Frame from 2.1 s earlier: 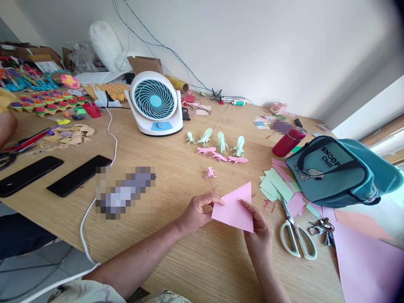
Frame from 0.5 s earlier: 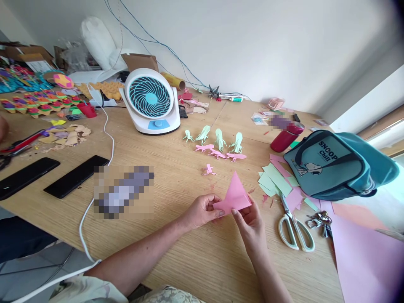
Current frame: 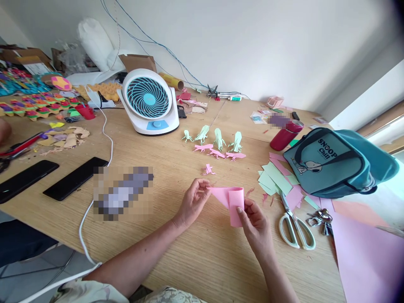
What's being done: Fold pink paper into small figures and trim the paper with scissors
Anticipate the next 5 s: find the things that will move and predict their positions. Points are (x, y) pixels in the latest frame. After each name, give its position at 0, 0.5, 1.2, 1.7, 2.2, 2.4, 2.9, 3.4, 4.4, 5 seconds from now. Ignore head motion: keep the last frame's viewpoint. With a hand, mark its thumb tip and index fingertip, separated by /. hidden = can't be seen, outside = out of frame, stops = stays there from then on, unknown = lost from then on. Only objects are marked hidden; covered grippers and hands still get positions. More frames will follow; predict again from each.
pink paper sheet: (232, 202) (224, 212) (224, 208) (224, 210) (224, 212) (223, 213) (224, 213) (226, 212) (223, 201) (228, 204)
left hand: (213, 191)/(211, 186) (224, 207)/(223, 205) (221, 203)/(222, 205) (220, 204)/(223, 206) (223, 208)/(225, 210) (224, 209)/(224, 211) (225, 211)/(225, 214) (225, 213)/(226, 214) (216, 206)/(222, 207) (226, 216)/(225, 199)
right hand: (238, 209)/(235, 203) (229, 217)/(224, 213) (230, 213)/(228, 212) (230, 215)/(228, 214) (230, 214)/(228, 217) (229, 215)/(227, 218) (228, 216)/(228, 220) (229, 216)/(228, 219) (237, 208)/(238, 213) (235, 209)/(231, 214)

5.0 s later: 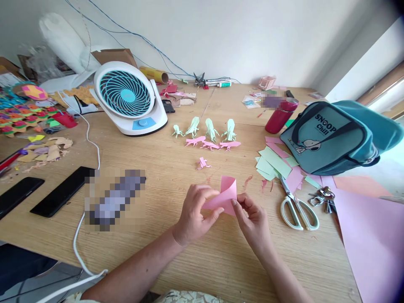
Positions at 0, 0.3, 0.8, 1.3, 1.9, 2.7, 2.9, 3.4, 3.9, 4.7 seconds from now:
pink paper sheet: (224, 197) (218, 201) (214, 211) (211, 215) (211, 218) (211, 223) (211, 226) (211, 231) (208, 218) (205, 204)
left hand: (223, 209)/(220, 193) (223, 204)/(218, 201) (224, 208)/(220, 209) (224, 209)/(221, 211) (224, 209)/(221, 210) (223, 205)/(214, 208) (223, 205)/(215, 209) (223, 206)/(215, 211) (211, 190)/(204, 199) (208, 187)/(202, 190)
right hand: (232, 201)/(229, 206) (225, 210)/(224, 215) (222, 211)/(225, 220) (220, 212)/(225, 222) (220, 212)/(225, 223) (220, 211)/(222, 221) (220, 211)/(223, 222) (219, 211)/(221, 221) (218, 211)/(221, 222) (217, 214)/(217, 216)

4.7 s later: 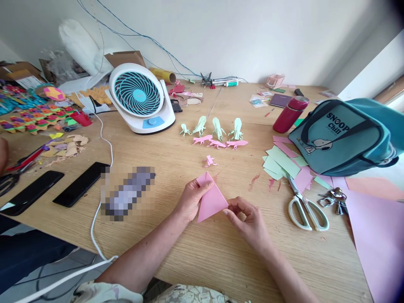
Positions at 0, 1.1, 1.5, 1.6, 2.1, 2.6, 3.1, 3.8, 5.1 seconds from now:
pink paper sheet: (212, 199) (216, 202) (215, 202) (215, 202) (213, 205) (217, 205) (217, 205) (216, 210) (211, 210)
left hand: (216, 183)/(210, 186) (227, 196)/(225, 200) (222, 191)/(216, 199) (220, 188)/(212, 196) (210, 178)/(206, 187) (218, 185)/(208, 192) (222, 190)/(213, 195) (217, 184)/(213, 194) (218, 186)/(209, 193)
right hand: (224, 209)/(224, 212) (228, 205)/(230, 219) (228, 204)/(231, 221) (228, 204)/(232, 221) (226, 206)/(231, 222) (227, 204)/(230, 219) (230, 202)/(231, 219) (228, 205)/(229, 221) (223, 212)/(234, 227)

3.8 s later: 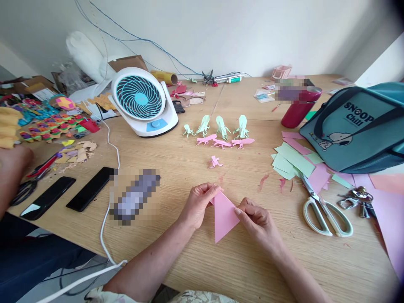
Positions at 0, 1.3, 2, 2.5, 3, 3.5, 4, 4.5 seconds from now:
pink paper sheet: (223, 215) (218, 215) (221, 210) (222, 228) (213, 211) (215, 209) (228, 198) (220, 189)
left hand: (223, 187)/(220, 198) (224, 189)/(216, 196) (224, 187)/(220, 195) (237, 202)/(230, 211) (217, 182)/(216, 191) (226, 188)/(221, 193) (235, 200)/(233, 201) (225, 188)/(227, 190)
right hand: (236, 209)/(238, 225) (232, 216)/(244, 232) (233, 212)/(239, 226) (231, 213)/(238, 227) (228, 217)/(235, 231) (231, 212)/(237, 221) (243, 201)/(240, 209) (312, 211)/(318, 212)

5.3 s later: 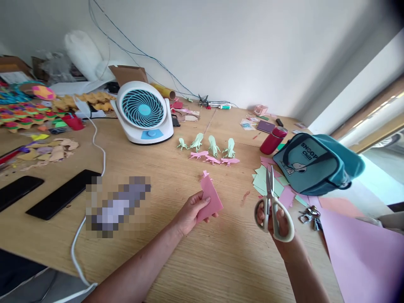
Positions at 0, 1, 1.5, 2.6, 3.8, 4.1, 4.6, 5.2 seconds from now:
pink paper sheet: (210, 199) (198, 194) (201, 194) (204, 197) (205, 197) (205, 198) (208, 206) (208, 208)
white-handled scissors: (272, 205) (225, 241) hidden (230, 233) (229, 233) (229, 231) (235, 230) (234, 230)
left hand: (212, 198)/(213, 200) (199, 185)/(206, 190) (202, 186)/(208, 191) (213, 203)/(212, 205) (212, 201)/(211, 201) (214, 204)/(212, 204) (212, 201)/(213, 205) (214, 200)/(212, 203)
right hand: (276, 210)/(260, 207) (233, 247)/(212, 255) unknown

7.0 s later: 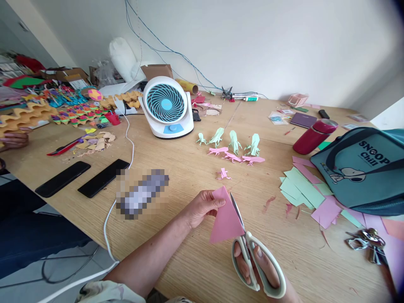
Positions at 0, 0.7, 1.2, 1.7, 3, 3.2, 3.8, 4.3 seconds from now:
pink paper sheet: (227, 219) (224, 220) (228, 227) (228, 228) (243, 218) (245, 219) (237, 220) (232, 216)
white-handled scissors: (248, 243) (245, 244) (246, 243) (246, 241) (278, 221) (283, 221) (278, 218) (273, 220)
pink rectangular paper strip: hidden hidden hidden hidden (229, 190) (259, 190) stops
left hand: (228, 202)/(227, 205) (227, 198)/(221, 205) (232, 205)/(223, 213) (232, 205)/(223, 212) (232, 191)/(228, 191) (244, 197)/(245, 196) (253, 227)/(248, 227) (250, 224)/(245, 222)
right hand: (254, 246)/(233, 256) (252, 250)/(231, 257) (251, 250)/(241, 272) (249, 245)/(238, 265) (258, 227)/(262, 218) (261, 227)/(264, 218) (256, 228)/(260, 218) (251, 232)/(256, 219)

